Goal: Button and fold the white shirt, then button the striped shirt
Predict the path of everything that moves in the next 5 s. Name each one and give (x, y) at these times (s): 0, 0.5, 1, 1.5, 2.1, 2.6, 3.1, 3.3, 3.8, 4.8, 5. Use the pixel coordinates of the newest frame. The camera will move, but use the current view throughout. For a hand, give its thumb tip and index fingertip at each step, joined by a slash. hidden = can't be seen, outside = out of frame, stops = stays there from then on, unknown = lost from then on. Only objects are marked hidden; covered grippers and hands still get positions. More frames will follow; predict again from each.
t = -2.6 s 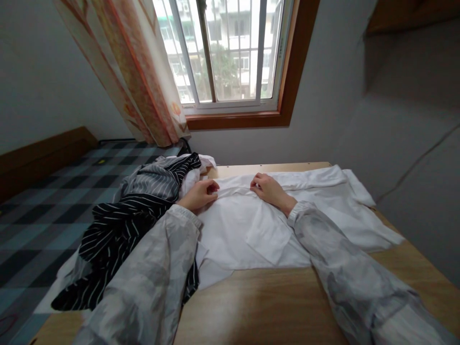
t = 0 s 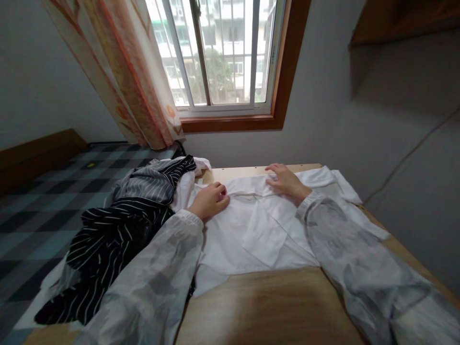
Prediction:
white shirt: (273, 222) (270, 221) (269, 221) (270, 218) (272, 218) (271, 217) (264, 199) (264, 200) (266, 200) (273, 198) (272, 196)
left hand: (226, 197)/(224, 197) (221, 202)/(217, 205) (214, 186)/(209, 184) (223, 182)/(221, 181) (239, 193)/(237, 192) (250, 208)/(249, 189) (245, 192)/(238, 178) (237, 192)/(225, 180) (234, 230)/(237, 211) (220, 203)/(206, 210) (217, 197)/(207, 201)
right hand: (267, 180)/(265, 173) (304, 181)/(311, 173) (316, 180)/(319, 174) (306, 184)/(304, 176) (294, 191)/(291, 190) (285, 206)/(278, 190) (276, 192)/(274, 178) (284, 189)/(284, 175) (313, 212)/(305, 196) (337, 209)/(339, 205) (333, 195)/(332, 194)

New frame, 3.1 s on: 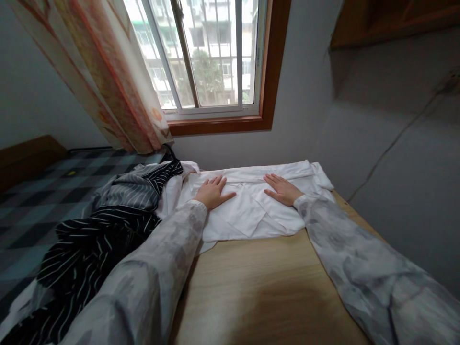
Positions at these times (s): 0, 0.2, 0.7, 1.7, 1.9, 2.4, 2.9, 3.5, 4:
left hand: (234, 194)/(227, 180) (226, 194)/(214, 183) (222, 233)/(225, 214) (206, 207)/(192, 215) (203, 201)/(193, 206) (199, 218)/(194, 215) (195, 189)/(186, 196) (201, 210)/(189, 201) (192, 194)/(186, 196)
right hand: (265, 192)/(262, 179) (273, 189)/(273, 174) (301, 209)/(293, 195) (322, 205)/(324, 201) (318, 192)/(317, 192) (313, 190)/(313, 190) (311, 186)/(314, 190) (313, 183)/(314, 185) (316, 179)/(319, 183)

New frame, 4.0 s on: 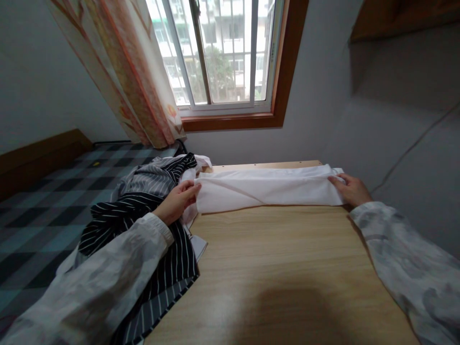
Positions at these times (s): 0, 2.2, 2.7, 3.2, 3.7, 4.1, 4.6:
left hand: (205, 185)/(200, 187) (206, 181)/(204, 190) (203, 185)/(201, 190) (222, 186)/(220, 185) (234, 206)/(232, 206) (231, 204)/(227, 202) (224, 193)/(220, 189)
right hand: (327, 177)/(330, 182) (327, 184)/(326, 186) (329, 187)/(331, 189) (331, 185)/(334, 187) (314, 185)/(314, 180) (281, 203)/(275, 199) (285, 196)/(281, 194)

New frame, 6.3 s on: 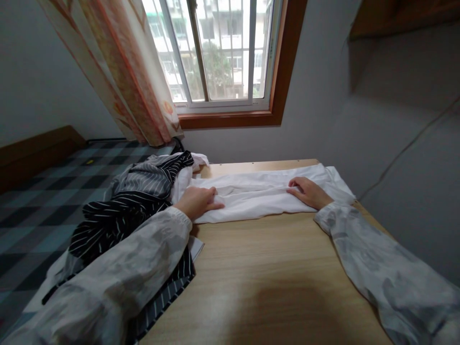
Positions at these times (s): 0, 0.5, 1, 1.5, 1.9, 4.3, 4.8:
white shirt: (266, 195) (265, 195) (264, 193) (263, 193) (261, 192) (275, 190) (276, 189)
left hand: (222, 205)/(212, 199) (245, 203)/(244, 187) (229, 197)/(221, 185) (223, 200)/(213, 187) (223, 206)/(221, 193) unknown
right hand: (287, 191)/(288, 188) (277, 193)/(272, 181) (307, 187)/(305, 176) (300, 198)/(295, 184) (301, 184)/(295, 174) (244, 200)/(244, 181) (243, 201)/(243, 184)

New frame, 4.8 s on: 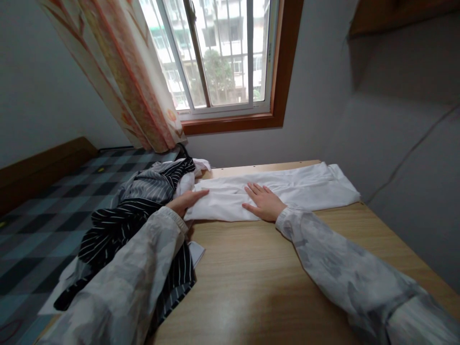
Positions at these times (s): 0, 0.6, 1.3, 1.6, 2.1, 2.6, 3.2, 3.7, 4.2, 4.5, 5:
white shirt: (276, 193) (286, 190) (285, 190) (284, 192) (285, 192) (286, 191) (284, 192) (283, 192) (279, 192) (278, 188) (274, 185)
right hand: (242, 205)/(244, 188) (256, 178)/(240, 181) (266, 184)/(268, 182) (264, 182)/(266, 182) (268, 186)/(267, 182) (269, 183)/(271, 177) (268, 184)/(270, 176) (268, 176)/(272, 174) (272, 177)/(276, 172) (260, 220)/(253, 198) (262, 203)/(253, 196)

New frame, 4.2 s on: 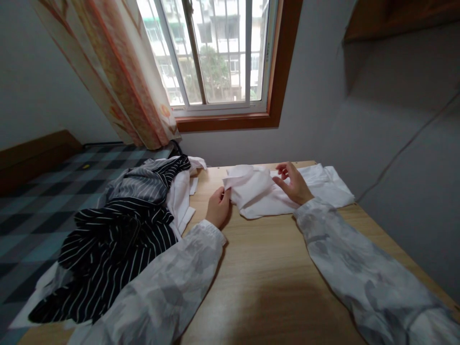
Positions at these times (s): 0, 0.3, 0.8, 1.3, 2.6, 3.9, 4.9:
white shirt: (279, 192) (277, 187) (274, 184) (268, 185) (258, 182) (258, 198) (259, 180)
left hand: (232, 188)/(230, 198) (218, 185)/(216, 188) (209, 183)/(203, 180) (199, 179)/(198, 183) (217, 190)/(222, 188) (225, 212)/(222, 197) (212, 187)/(211, 190)
right hand: (272, 177)/(275, 171) (259, 220)/(252, 197) (261, 202)/(252, 195) (264, 184)/(265, 191) (305, 192)/(291, 186) (292, 200)/(286, 186) (279, 201)/(276, 195)

